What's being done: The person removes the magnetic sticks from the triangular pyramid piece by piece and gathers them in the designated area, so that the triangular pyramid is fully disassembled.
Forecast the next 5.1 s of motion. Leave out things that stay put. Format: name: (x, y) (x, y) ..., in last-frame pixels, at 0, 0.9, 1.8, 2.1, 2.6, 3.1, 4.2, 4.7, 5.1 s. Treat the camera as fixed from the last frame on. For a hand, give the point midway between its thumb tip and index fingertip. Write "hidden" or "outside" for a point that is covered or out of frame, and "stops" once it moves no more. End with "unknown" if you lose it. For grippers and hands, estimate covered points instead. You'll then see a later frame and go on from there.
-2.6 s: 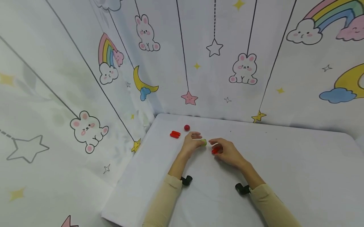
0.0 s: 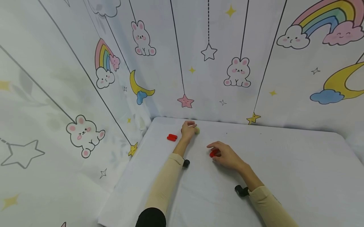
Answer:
red magnetic stick: hidden (216, 158) (218, 158) (219, 159) (220, 158) (220, 158) (215, 157) (205, 149) (193, 147)
left hand: (197, 126) (192, 126) (215, 146) (218, 148) (219, 151) (218, 152) (213, 148) (203, 141) (191, 140)
right hand: (211, 153) (217, 151) (225, 155) stops

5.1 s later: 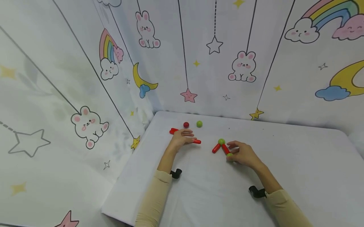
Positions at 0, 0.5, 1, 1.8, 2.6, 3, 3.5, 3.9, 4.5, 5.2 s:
red magnetic stick: (196, 142) (184, 137) (177, 136) (174, 135) stops
red magnetic stick: hidden hidden hidden hidden hidden (235, 167) (233, 166) (232, 165) (228, 167) (222, 166)
left hand: (194, 135) (181, 132) (173, 130) (170, 131) (169, 131) (168, 130) (169, 128) (170, 128) (178, 128) (202, 139)

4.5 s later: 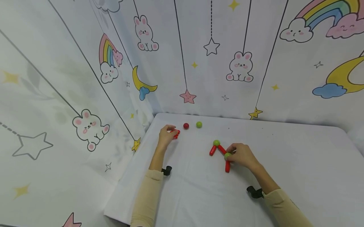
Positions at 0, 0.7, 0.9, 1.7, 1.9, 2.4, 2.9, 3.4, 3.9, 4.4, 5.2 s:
red magnetic stick: (227, 166) (222, 165) (221, 164) (217, 161) (216, 161) (215, 159) (214, 153) (214, 153) (210, 151) (202, 146) (178, 140)
red magnetic stick: (213, 150) (211, 149) (212, 147) (213, 144) stops
left hand: (177, 129) (201, 139) (207, 140) (216, 149) (217, 151) (217, 153) (212, 146) (212, 147) (208, 145) (199, 139) (175, 134)
right hand: (228, 156) (225, 153) (225, 152) (225, 150) stops

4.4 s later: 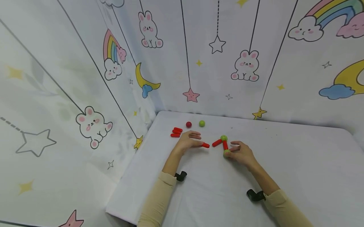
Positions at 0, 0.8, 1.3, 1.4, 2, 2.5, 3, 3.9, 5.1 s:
green magnetic ball: (227, 153) (227, 153) (227, 153) (227, 153) (226, 153) (224, 156) (223, 157) (216, 161) (212, 153)
green magnetic ball: (224, 138) (224, 138) (224, 139) (224, 138) (224, 139) (225, 141) (226, 141) (227, 148) (228, 145)
red magnetic stick: (205, 146) (181, 139) (175, 137) stops
red magnetic stick: (225, 145) (225, 146) (225, 146) (225, 145) (225, 146) (225, 149) (224, 149) (221, 154) (220, 148)
left hand: (202, 139) (178, 133) (172, 132) (171, 132) (171, 132) (170, 131) (176, 130) (198, 137) (213, 145)
right hand: (230, 149) (230, 149) (229, 149) (230, 149) (229, 150) (227, 151) (229, 141) (224, 145) (226, 143)

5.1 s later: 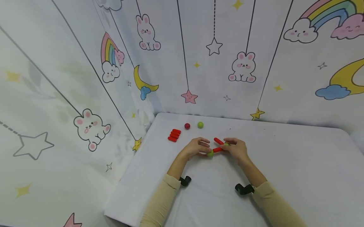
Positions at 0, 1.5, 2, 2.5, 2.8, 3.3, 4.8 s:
green magnetic ball: (210, 154) (203, 147) (204, 135) (207, 125) (209, 122) (211, 121) (211, 126)
left hand: (212, 146) (204, 142) (204, 130) (209, 122) (211, 119) stops

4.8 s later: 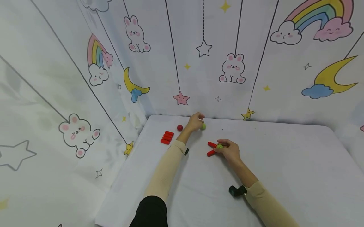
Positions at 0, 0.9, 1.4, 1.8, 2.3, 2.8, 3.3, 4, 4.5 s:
green magnetic ball: (220, 147) (218, 147) (217, 147) (215, 147) stops
red magnetic stick: (212, 144) (210, 146) (209, 146) (208, 147) (206, 146) (205, 147) (205, 148) (191, 144) (179, 143)
left hand: (204, 121) (202, 128) (206, 140) (205, 141) (203, 141) (202, 142) (202, 143) (188, 138) (174, 137)

